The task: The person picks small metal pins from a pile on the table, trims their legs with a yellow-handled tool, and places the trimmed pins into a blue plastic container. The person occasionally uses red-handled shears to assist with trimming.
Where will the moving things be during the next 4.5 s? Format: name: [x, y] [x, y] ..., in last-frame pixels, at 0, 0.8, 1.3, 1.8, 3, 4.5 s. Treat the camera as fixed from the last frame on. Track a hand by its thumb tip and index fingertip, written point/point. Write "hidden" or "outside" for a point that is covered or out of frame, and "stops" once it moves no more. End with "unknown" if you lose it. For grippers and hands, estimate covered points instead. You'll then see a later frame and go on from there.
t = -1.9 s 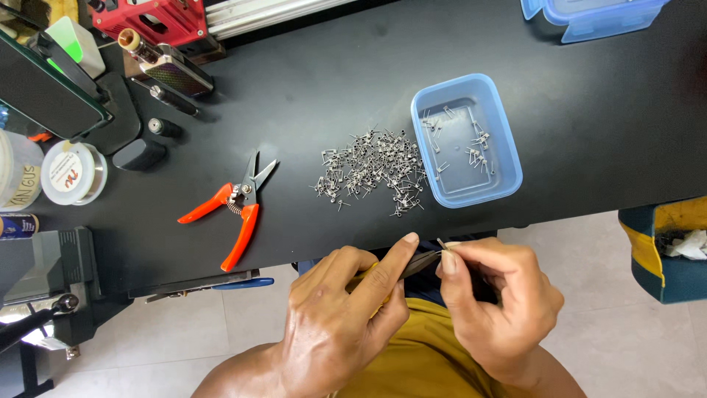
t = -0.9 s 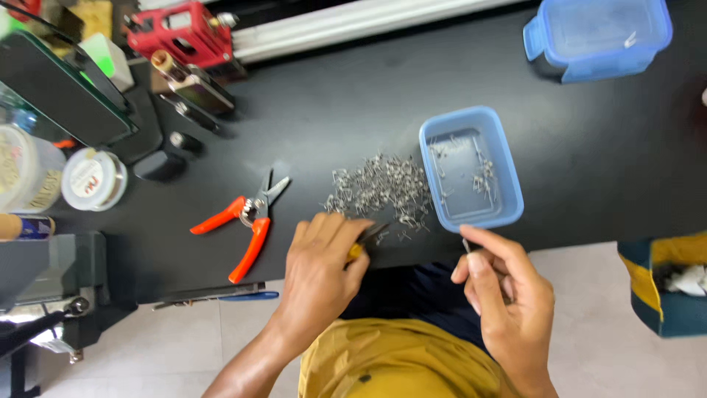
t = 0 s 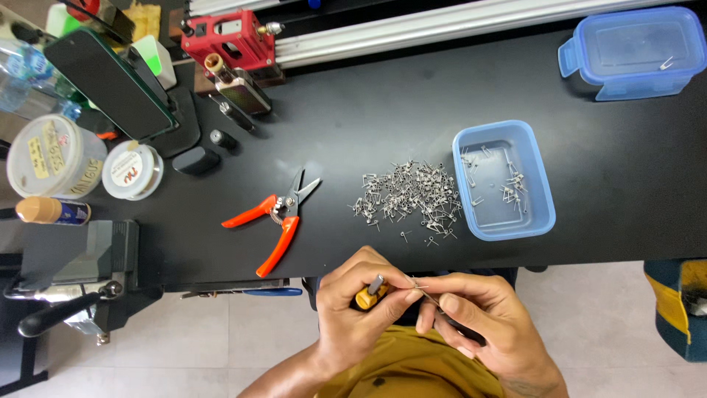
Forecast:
yellow-handled pliers: [371, 292] [423, 281] [436, 305] [426, 300] [443, 302] [407, 281]
thin metal rod with black handle: [451, 318] [496, 294] [510, 311] [493, 316] [493, 314] [476, 314]
small coiled metal pin: [418, 287] [460, 259] [480, 282] [474, 281] [482, 289] hidden
small coiled metal pin: [404, 235] [404, 235] [404, 235] [404, 235] [404, 235] [448, 285]
left hand: [417, 290]/[409, 286] [424, 286]/[438, 250] [436, 312]/[452, 278] [431, 300]/[449, 274] [426, 299]/[454, 276] [446, 286]/[443, 279]
right hand: [449, 300]/[416, 282] [469, 266]/[471, 257] [491, 290]/[499, 281] [489, 290]/[480, 290] [494, 290]/[485, 295] [465, 292]/[442, 282]

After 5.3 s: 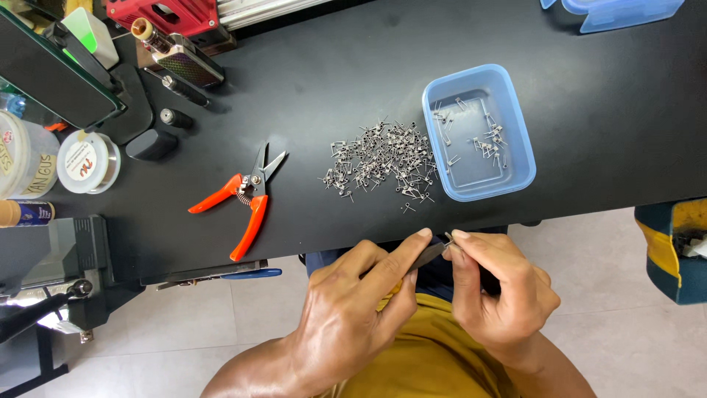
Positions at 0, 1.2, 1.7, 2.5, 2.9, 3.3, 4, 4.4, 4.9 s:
yellow-handled pliers: [410, 268] [414, 273] [415, 272] [374, 241] [398, 217] [407, 211] [406, 250] [409, 268] [402, 278]
thin metal rod with black handle: [482, 272] [450, 256] [466, 280] [483, 218] [455, 226] [447, 228] [484, 259] [484, 272] [474, 288]
small coiled metal pin: [450, 243] [449, 255] [452, 252] [478, 218] hidden hidden hidden hidden hidden
small coiled metal pin: [408, 207] [408, 207] [408, 207] [408, 207] [418, 212] [428, 217] [446, 227] [452, 243] [449, 259]
left hand: [406, 267]/[422, 234] [403, 269]/[425, 241] [398, 267]/[422, 240] [382, 234]/[388, 206] [393, 212]/[398, 208] [399, 205]/[404, 201] [405, 254]/[419, 218] [409, 268]/[423, 232] [405, 271]/[425, 243]
right hand: [458, 248]/[466, 241] [458, 262]/[454, 258] [464, 253]/[459, 257] [493, 221]/[485, 224] [459, 232]/[448, 206] [452, 234]/[441, 220] [455, 232]/[461, 225] [459, 249]/[472, 242] [464, 259]/[458, 264]

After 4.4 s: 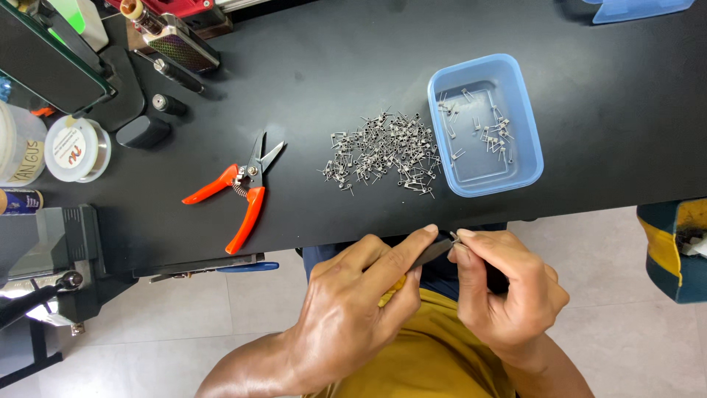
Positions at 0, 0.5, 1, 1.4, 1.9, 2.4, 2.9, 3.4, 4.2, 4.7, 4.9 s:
yellow-handled pliers: [411, 266] [403, 276] [417, 272] [420, 279] [416, 268] [304, 272] [246, 268] [471, 319] [421, 255] [306, 218] [349, 215]
red-handled shears: [249, 175] [249, 175] [249, 175] [249, 175] [249, 175] [249, 175] [251, 220] [468, 305] [404, 275] [259, 177] [259, 177]
thin metal rod with black handle: [488, 272] [479, 288] [461, 264] [475, 291] [458, 248] [476, 256] [492, 302] [500, 298] [487, 291] [477, 230] [447, 229]
small coiled metal pin: [456, 241] [454, 258] [455, 251] [458, 260] [457, 250] [476, 259] [513, 261] [537, 262] [524, 248] hidden hidden
left hand: [411, 266]/[427, 230] [406, 269]/[429, 241] [400, 267]/[424, 239] [408, 273]/[434, 246] [394, 261]/[422, 235] [334, 239]/[327, 205] [218, 245]/[272, 218] [472, 347]/[467, 278] [418, 308]/[408, 258] [312, 209]/[315, 184] [343, 226]/[351, 190]
right hand: [464, 248]/[477, 240] [468, 258]/[462, 262] [472, 261]/[464, 251] [472, 260]/[465, 266] [467, 255]/[473, 249] [486, 270]/[487, 269] [499, 266]/[509, 280] [523, 270]/[521, 285] [511, 258]/[509, 273] [474, 236]/[477, 215] [446, 243]/[445, 219]

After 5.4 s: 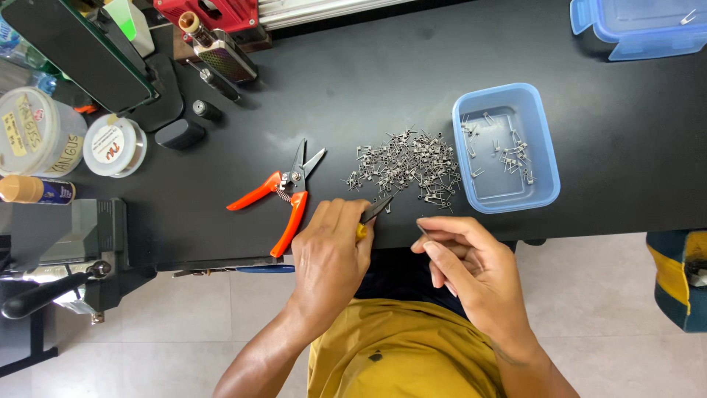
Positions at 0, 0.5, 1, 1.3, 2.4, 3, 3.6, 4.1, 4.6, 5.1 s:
yellow-handled pliers: [366, 222] [353, 267] [390, 253] [410, 254] [410, 277] [419, 292] [421, 277] [414, 276] [378, 216] [377, 241]
thin metal rod with black handle: [428, 235] [437, 293] [479, 262] [481, 273] [471, 284] [477, 300] [489, 296] [472, 264] [485, 223] [422, 246]
small coiled metal pin: hidden [406, 262] [439, 227] [442, 233] [461, 254] [464, 270] [462, 263] [469, 266] hidden hidden
left hand: [365, 217]/[366, 212] [393, 264]/[395, 263] [402, 256]/[411, 224] [408, 261]/[421, 226] [397, 278]/[415, 250] [418, 292]/[436, 259] [396, 272]/[425, 248] [395, 271]/[425, 248] [396, 212]/[377, 206] [406, 242]/[404, 250]
right hand: [430, 246]/[420, 224] [424, 270]/[425, 269] [452, 235]/[447, 224] [454, 241]/[452, 233] [475, 267]/[467, 258] [476, 272]/[467, 277] [469, 272]/[482, 269] [481, 272]/[481, 273] [488, 230]/[484, 204] [426, 255]/[421, 254]

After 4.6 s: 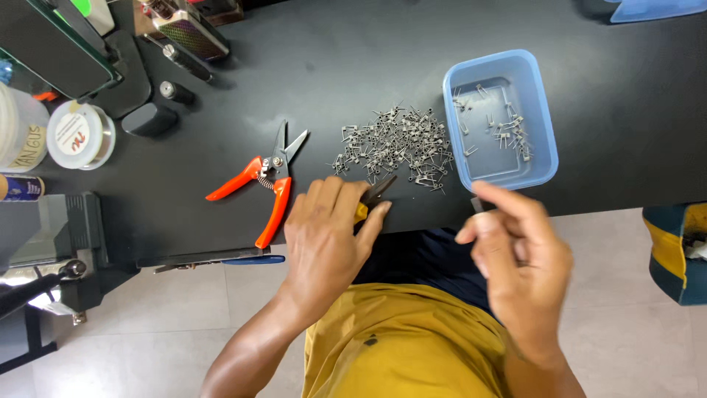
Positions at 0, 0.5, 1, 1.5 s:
yellow-handled pliers: [366, 203] [365, 231] [394, 245] [403, 267]
thin metal rod with black handle: [478, 208] [412, 234] [467, 259] [475, 273]
small coiled metal pin: hidden [405, 235] [427, 225] [443, 241]
left hand: [385, 199]/[364, 193] [395, 232]/[394, 240] [395, 249]/[407, 211] [399, 268]/[414, 233]
right hand: [482, 215]/[477, 188] [417, 244]/[412, 243] [432, 234]/[443, 224] [452, 250]/[464, 240]

